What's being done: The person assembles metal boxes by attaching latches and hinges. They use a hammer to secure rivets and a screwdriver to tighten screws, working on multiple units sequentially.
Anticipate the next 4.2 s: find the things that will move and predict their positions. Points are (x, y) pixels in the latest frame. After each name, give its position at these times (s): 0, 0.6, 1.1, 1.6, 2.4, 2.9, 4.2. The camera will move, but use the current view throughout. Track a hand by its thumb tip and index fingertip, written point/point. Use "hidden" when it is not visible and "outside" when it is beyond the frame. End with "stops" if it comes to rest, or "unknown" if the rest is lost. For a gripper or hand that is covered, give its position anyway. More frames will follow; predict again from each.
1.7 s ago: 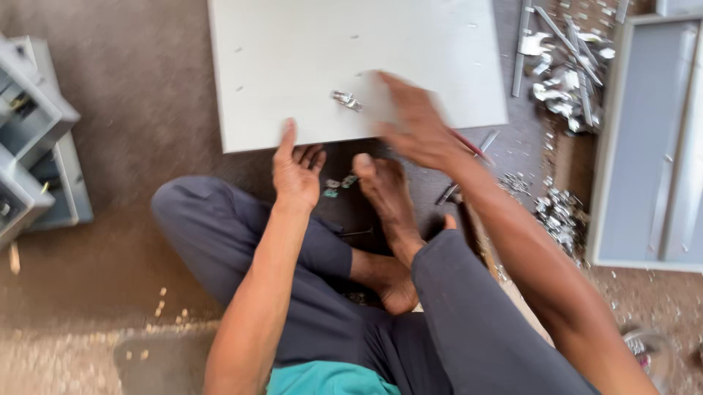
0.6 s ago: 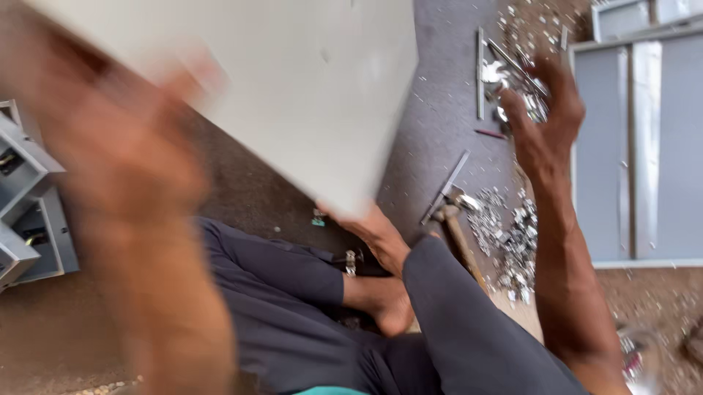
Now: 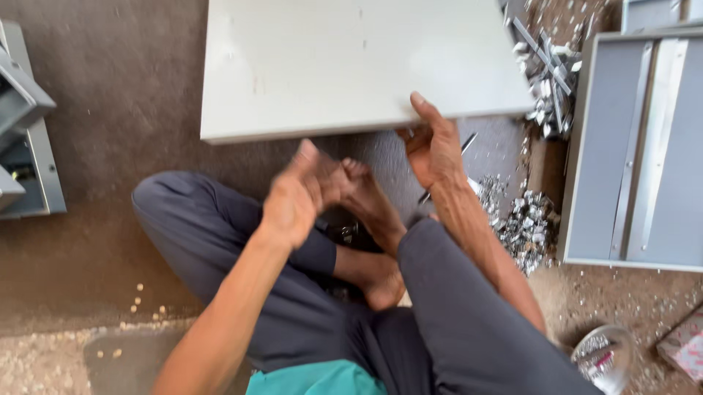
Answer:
white metal panel: (360, 57) (313, 94) (347, 113) stops
steel latch bolt with hasp: (464, 149) (464, 149) (440, 153) (380, 124) (374, 164) (348, 197) (324, 124)
small steel guide bracket: (362, 234) (362, 234) (333, 157) (352, 147) (399, 190) (376, 238) (337, 128)
small steel guide bracket: (322, 181) (322, 181) (322, 181) (322, 181) (322, 181) (342, 161) (372, 106)
left hand: (314, 157)/(335, 164) (268, 143)/(269, 144) (326, 171)/(324, 161) (366, 164)/(360, 149) (343, 235)/(358, 227) (324, 184)/(332, 182) (355, 177)/(356, 153)
right hand: (422, 105)/(423, 100) (442, 134)/(442, 132) (472, 175)/(487, 171) (447, 172)/(436, 175) (441, 186)/(433, 194) (405, 218)/(396, 221) (379, 151)/(366, 141)

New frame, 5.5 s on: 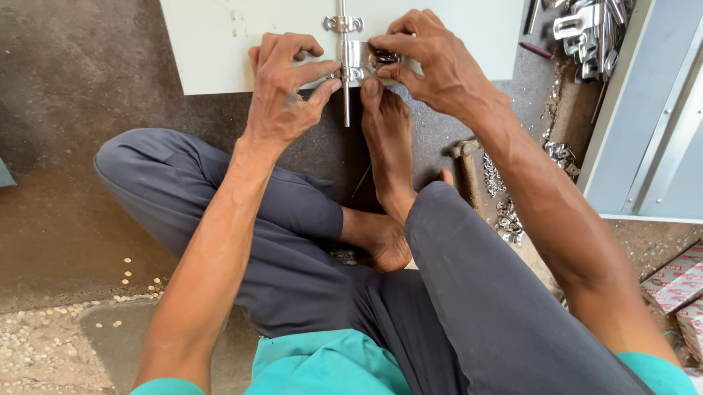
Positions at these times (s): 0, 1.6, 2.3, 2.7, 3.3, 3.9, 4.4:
dark red pencil: (535, 49) (535, 49) (535, 49) (535, 49) (520, 43) (422, 57) (371, 70)
right hand: (381, 75)/(373, 41) (393, 70)/(384, 42) (401, 63)/(394, 39) (401, 65)/(392, 39) (526, 54)/(532, 39) (423, 60)/(419, 45) (376, 70)/(372, 60)

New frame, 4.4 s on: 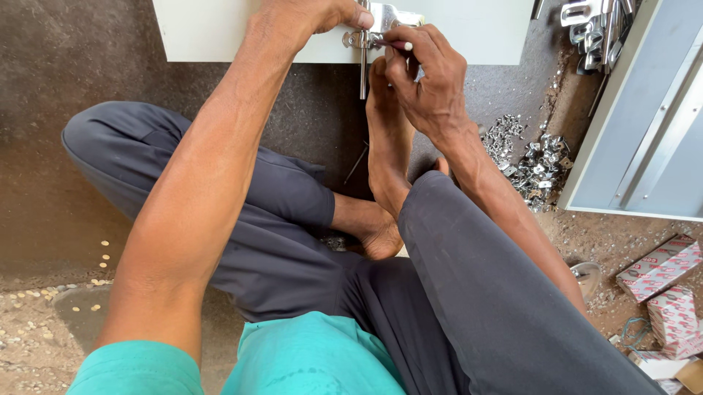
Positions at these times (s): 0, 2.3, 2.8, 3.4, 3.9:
steel latch bolt with hasp: (371, 19) (371, 19) (375, 28) (366, 34) (363, 40)
dark red pencil: (395, 44) hidden hidden (435, 46) (425, 51)
left hand: (369, 23)/(353, 14) (367, 20)/(339, 19) (369, 27)/(342, 14) (396, 47)/(401, 16) (394, 48)/(396, 18)
right hand: (393, 47)/(390, 35) outside (451, 25)/(432, 36) (431, 50)/(432, 37) (422, 50)/(420, 36)

